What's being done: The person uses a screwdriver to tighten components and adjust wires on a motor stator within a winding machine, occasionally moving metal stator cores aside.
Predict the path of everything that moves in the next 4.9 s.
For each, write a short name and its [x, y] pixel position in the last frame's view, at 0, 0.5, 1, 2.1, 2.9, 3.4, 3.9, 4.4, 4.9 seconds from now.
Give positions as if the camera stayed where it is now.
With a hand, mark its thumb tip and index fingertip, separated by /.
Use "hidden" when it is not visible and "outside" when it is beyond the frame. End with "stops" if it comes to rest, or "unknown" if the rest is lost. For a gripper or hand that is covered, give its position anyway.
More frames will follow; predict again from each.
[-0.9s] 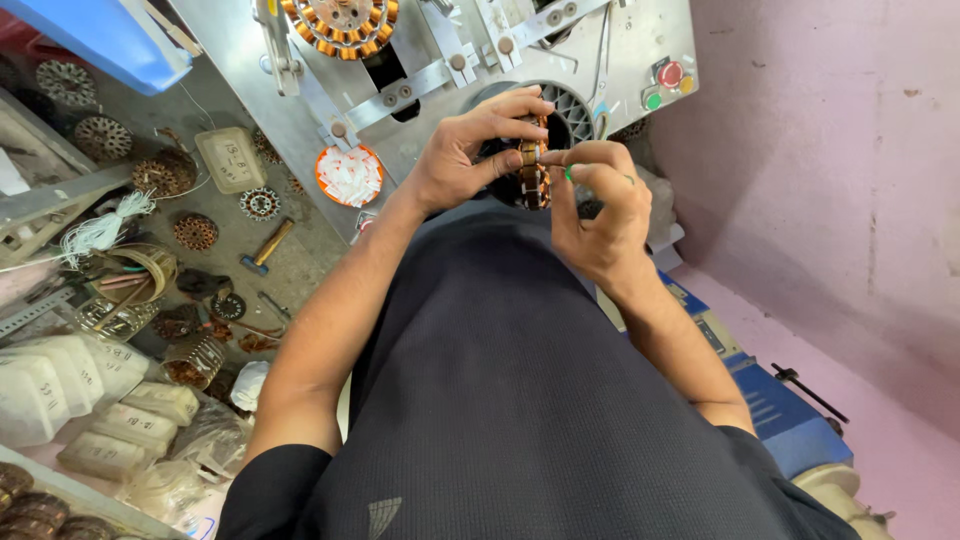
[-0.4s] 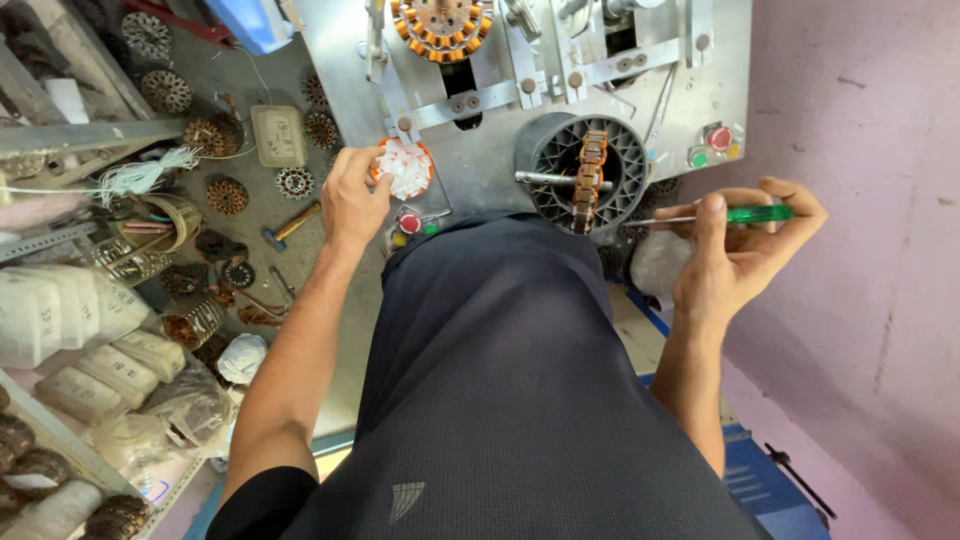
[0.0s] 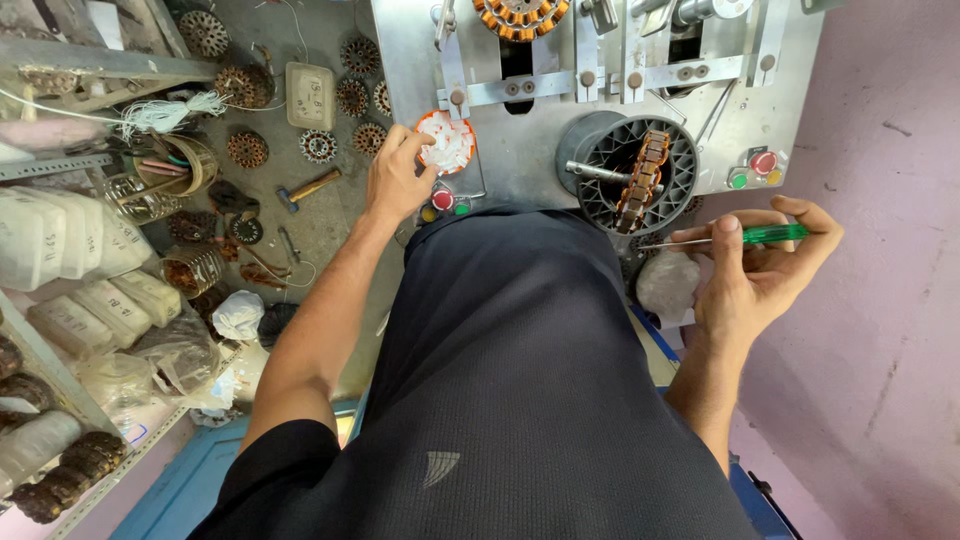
green-handled screwdriver: [742, 237] [733, 240] [722, 255] [690, 247] [690, 258] [713, 261] [731, 274] [719, 252] [706, 249]
copper-wound stator with steel shaft: [642, 180] [642, 180] [642, 180] [642, 180] [642, 180] [642, 180] [642, 180] [642, 180] [661, 191]
small white insulation piece: hidden hidden [428, 149] [646, 225] [653, 234] [683, 224] [695, 239] [684, 218] [675, 216]
round stator with orange and copper coils: [521, 8] [521, 8] [521, 8] [521, 8] [521, 8] [521, 8] outside [568, 2] [568, 2]
left hand: [435, 167]/[430, 144] [444, 178]/[437, 166] [444, 148]/[442, 140] [638, 229]/[642, 214] [647, 228]/[653, 219] [554, 79]/[479, 36] [582, 6]/outside [568, 75]/[509, 29] [656, 196]/[704, 152]
right hand: [725, 215]/[777, 213] [719, 217]/[765, 217] [730, 220]/[743, 208] [654, 226]/[663, 220] [658, 232]/[668, 230] [686, 232]/[697, 230] [695, 246]/[709, 240] [685, 227]/[700, 221] [677, 223]/[692, 220]

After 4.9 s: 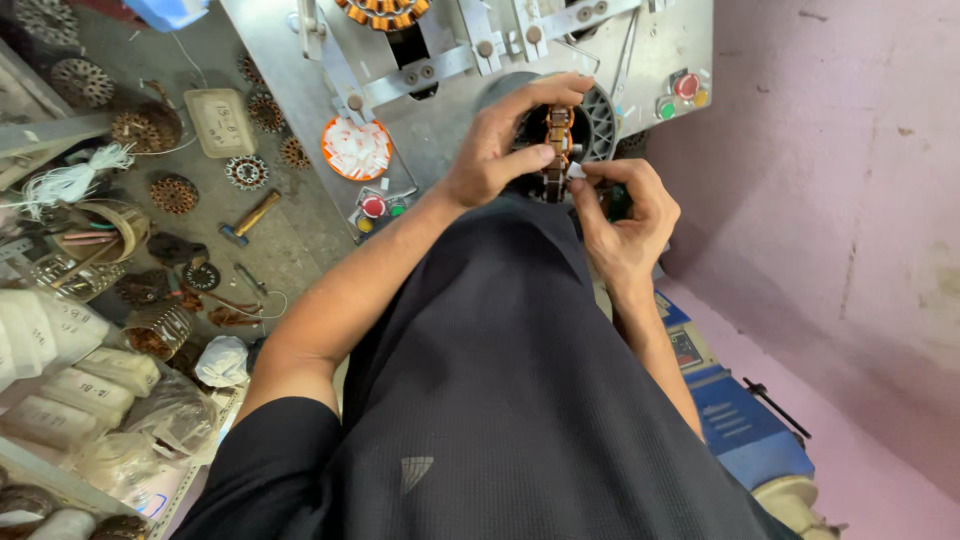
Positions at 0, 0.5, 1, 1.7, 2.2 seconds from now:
green-handled screwdriver: [614, 197] [611, 197] [594, 185] [621, 153] [619, 155]
copper-wound stator with steel shaft: [557, 150] [562, 153] [556, 154] [548, 168] [550, 166]
left hand: [548, 157]/[581, 101] [548, 163]/[576, 135] [554, 158]/[571, 139] [544, 183]/[568, 135] [547, 179]/[567, 137]
right hand: [581, 178]/[592, 171] [581, 166]/[592, 161] [573, 166]/[577, 162] [571, 168]/[580, 158] [569, 165]/[583, 152]

